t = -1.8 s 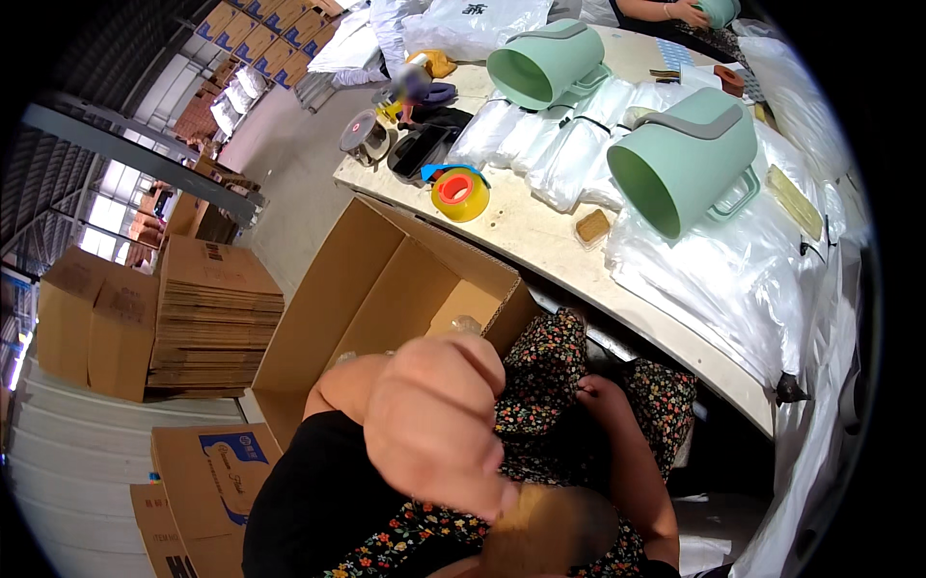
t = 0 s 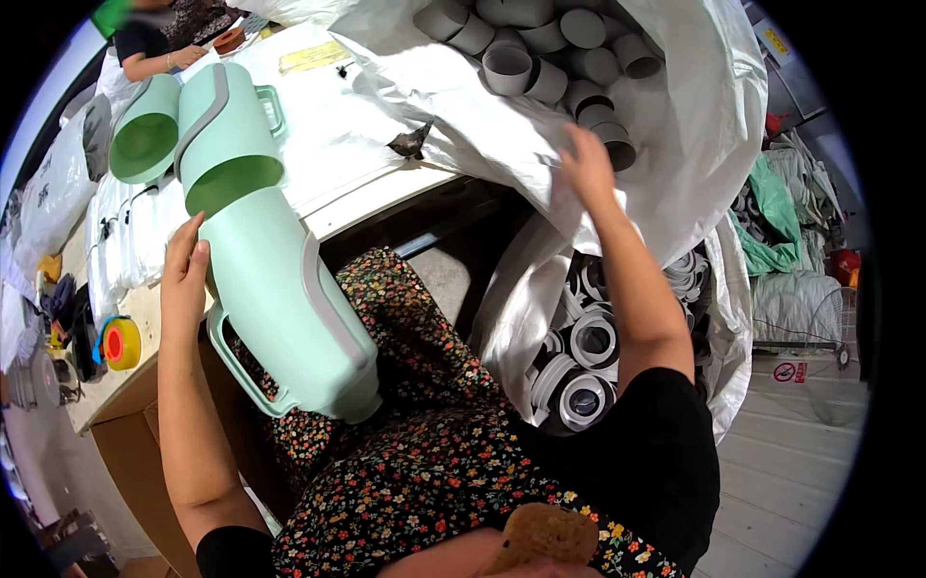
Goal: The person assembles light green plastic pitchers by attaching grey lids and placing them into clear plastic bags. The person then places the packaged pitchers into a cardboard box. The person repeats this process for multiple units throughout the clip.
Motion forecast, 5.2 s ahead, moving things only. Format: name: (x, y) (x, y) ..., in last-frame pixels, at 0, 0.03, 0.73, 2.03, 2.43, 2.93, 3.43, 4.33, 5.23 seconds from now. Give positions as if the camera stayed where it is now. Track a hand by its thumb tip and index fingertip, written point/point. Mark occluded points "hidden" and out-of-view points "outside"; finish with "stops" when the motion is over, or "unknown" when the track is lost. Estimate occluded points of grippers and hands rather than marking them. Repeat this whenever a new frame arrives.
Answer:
light green pitcher with grey strap: (287, 303) (286, 305) (296, 311) (372, 285) (401, 305) (407, 302) (416, 319) (396, 320) (348, 331)
round grey pitcher lid: (593, 340) (593, 340) (593, 340) (593, 340) (594, 338) (608, 316) (507, 226) (406, 260) (311, 281)
small grey plastic cup: (615, 147) (615, 147) (573, 156) (573, 139) stops
left hand: (197, 250)/(196, 227) (201, 253)/(197, 227) (235, 328)/(241, 324) (295, 357)/(287, 330) (334, 372)/(320, 323) (348, 380)/(333, 344) (369, 398)/(358, 355) (375, 408)/(361, 369) (262, 292)/(301, 268)
right hand: (561, 149)/(565, 127) (576, 146)/(580, 121) (603, 164)/(595, 138) (551, 317)/(563, 295) (604, 324)/(614, 313) (615, 303)/(621, 294) (566, 275)/(569, 220) (523, 298)/(511, 227) (512, 274)/(470, 262)

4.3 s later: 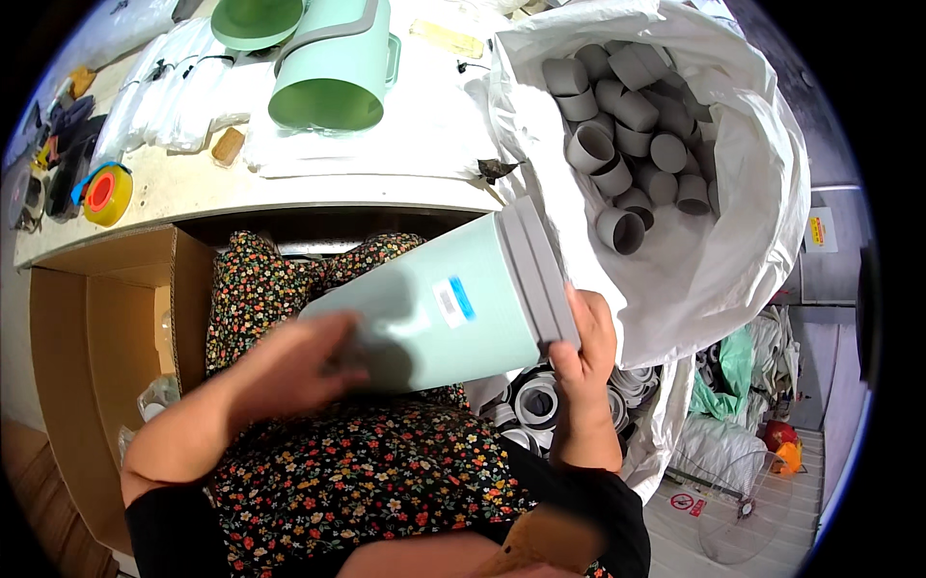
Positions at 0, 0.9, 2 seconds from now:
light green pitcher with grey strap: (427, 311) (373, 299) (401, 342)
round grey pitcher lid: (540, 275) (474, 255) (527, 334)
clear plastic bag: (383, 144) (383, 144) (332, 157)
left hand: (361, 385)/(359, 340) (296, 216)/(336, 212) (405, 230)/(385, 198)
right hand: (552, 343)/(565, 280) (566, 321)/(524, 292) (406, 190)/(403, 197)

